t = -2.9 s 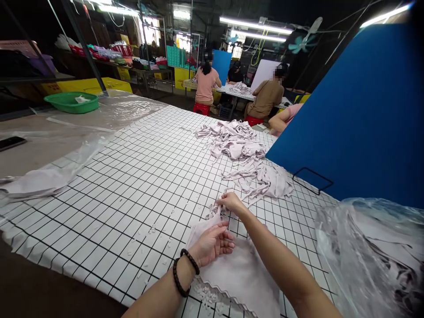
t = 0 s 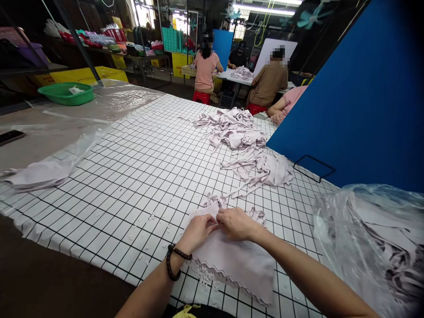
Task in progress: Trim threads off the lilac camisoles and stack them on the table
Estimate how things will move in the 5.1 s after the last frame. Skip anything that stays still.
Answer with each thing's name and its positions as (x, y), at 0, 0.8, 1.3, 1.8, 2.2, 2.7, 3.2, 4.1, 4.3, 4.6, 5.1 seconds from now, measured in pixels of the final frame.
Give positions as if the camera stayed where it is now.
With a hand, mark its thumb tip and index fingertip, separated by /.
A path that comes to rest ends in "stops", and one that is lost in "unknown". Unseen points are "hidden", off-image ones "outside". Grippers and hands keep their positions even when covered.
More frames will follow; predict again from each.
lilac camisole: hidden hidden hidden hidden hidden hidden hidden (281, 167) (281, 167) (278, 175) (274, 202)
left hand: (219, 227)/(217, 227) (218, 226)/(218, 227) (218, 226)/(217, 228) (219, 220)/(215, 229) (217, 218)/(215, 224) (218, 219)/(215, 225) (218, 218)/(215, 225) (220, 221)/(217, 212) (224, 221)/(222, 214) (227, 223)/(224, 219) (239, 200)/(234, 195)
right hand: (224, 227)/(222, 226) (223, 226)/(221, 225) (220, 225)/(220, 224) (225, 202)/(220, 202) (225, 212)/(225, 206) (231, 213)/(225, 207) (222, 197)/(220, 197) (261, 192)/(255, 190) (260, 201)/(251, 193) (285, 175)/(286, 177) (254, 216)/(251, 216)

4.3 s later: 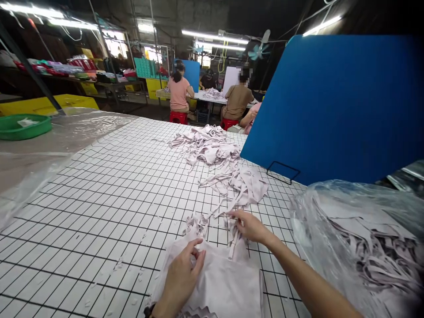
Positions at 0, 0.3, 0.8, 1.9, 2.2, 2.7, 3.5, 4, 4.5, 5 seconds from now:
lilac camisole: (249, 185) (251, 187) (242, 223) (251, 219) (249, 222) (245, 221) (258, 198) (270, 211) (274, 243) (253, 204)
left hand: (203, 251)/(202, 241) (206, 253)/(204, 246) (216, 222)/(212, 216) (219, 231)/(217, 230) (227, 236)/(223, 237) (220, 223)/(216, 223) (207, 188)/(207, 194) (249, 185)/(244, 162) (268, 192)/(262, 177) (260, 163)/(249, 163)
right hand: (240, 217)/(231, 209) (259, 185)/(261, 186) (234, 236)/(232, 236) (266, 205)/(265, 201) (254, 204)/(251, 201) (256, 194)/(253, 192) (290, 177)/(288, 176) (264, 175)/(262, 176) (267, 185)/(262, 183) (235, 224)/(232, 201)

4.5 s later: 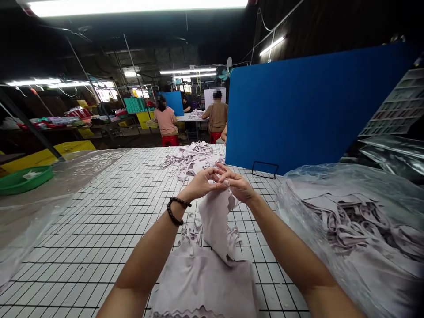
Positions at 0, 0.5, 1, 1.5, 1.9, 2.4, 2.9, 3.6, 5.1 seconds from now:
lilac camisole: (216, 219) (209, 198) (214, 191) (210, 191) (208, 260) (207, 284) (207, 291) (211, 288) (200, 277)
left hand: (227, 187)/(225, 177) (220, 167)/(215, 168) (189, 164)/(187, 161) (183, 177)/(181, 181) (172, 253)/(172, 257) (165, 299)/(164, 306) (163, 306)/(167, 306) (206, 294)/(204, 279) (237, 288)/(237, 265)
right hand: (226, 182)/(223, 181) (216, 223)/(214, 204) (239, 195)/(238, 191) (238, 182)/(243, 185) (248, 275)/(251, 280) (257, 315)/(253, 316) outside outside (227, 200)/(228, 202)

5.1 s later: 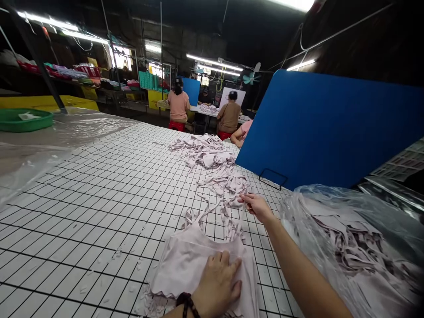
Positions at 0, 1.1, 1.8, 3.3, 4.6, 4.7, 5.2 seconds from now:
lilac camisole: (202, 263) (205, 269) (205, 270) (206, 271) (217, 273) (218, 274) (214, 275)
left hand: (243, 282)/(243, 260) (235, 260)/(231, 259) (227, 255)/(225, 257) (226, 261)/(223, 253) (203, 245)/(205, 244) (203, 246)/(205, 245) (184, 222)/(198, 226)
right hand: (241, 196)/(240, 198) (238, 258)/(238, 262) (235, 248)/(235, 252) (243, 221)/(240, 220) (208, 189)/(209, 190) (210, 188)/(210, 189) (206, 213)/(200, 211)

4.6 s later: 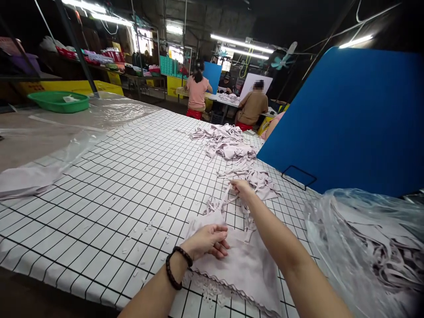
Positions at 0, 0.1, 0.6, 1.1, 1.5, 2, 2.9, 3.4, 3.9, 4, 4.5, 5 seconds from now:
lilac camisole: hidden hidden hidden hidden hidden hidden (261, 182) (257, 183) (272, 184) (276, 186) (286, 202) (284, 202)
left hand: (228, 232)/(227, 231) (228, 232)/(227, 232) (210, 208)/(222, 213) (229, 227)/(229, 235) (222, 232)/(217, 227) (216, 231)/(215, 231) (218, 226)/(213, 236) (216, 225)/(210, 225) (220, 216)/(215, 214) (227, 215)/(223, 210) (267, 207)/(262, 189) (244, 182)/(241, 185)
right hand: (229, 180)/(229, 181) (231, 179)/(230, 180) (230, 203)/(224, 200) (231, 229)/(220, 219) (226, 227)/(228, 232) (221, 229)/(223, 234) (229, 208)/(223, 208) (265, 188)/(269, 183) (289, 181)/(289, 183) (294, 182)/(294, 183) (284, 188)/(283, 191) (283, 195)/(280, 194)

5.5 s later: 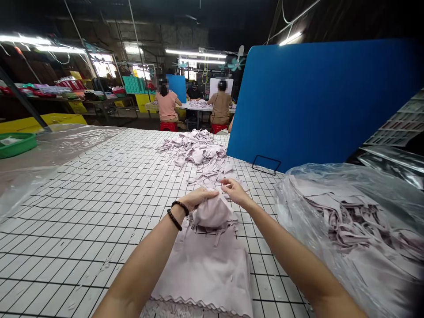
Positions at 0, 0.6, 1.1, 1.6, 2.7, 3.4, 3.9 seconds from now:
lilac camisole: (215, 212) (202, 204) (209, 213) (199, 213) (206, 183) (202, 211) (201, 206)
left hand: (217, 194)/(215, 198) (200, 189)/(196, 186) (209, 208)/(203, 197) (192, 190)/(195, 190) (173, 174)/(179, 175) (176, 201)/(169, 206) (174, 196)/(170, 197)
right hand: (223, 189)/(222, 185) (214, 193)/(215, 197) (211, 194)/(212, 195) (217, 211)/(215, 205) (241, 172)/(235, 174) (238, 200)/(247, 202) (244, 200)/(244, 203)

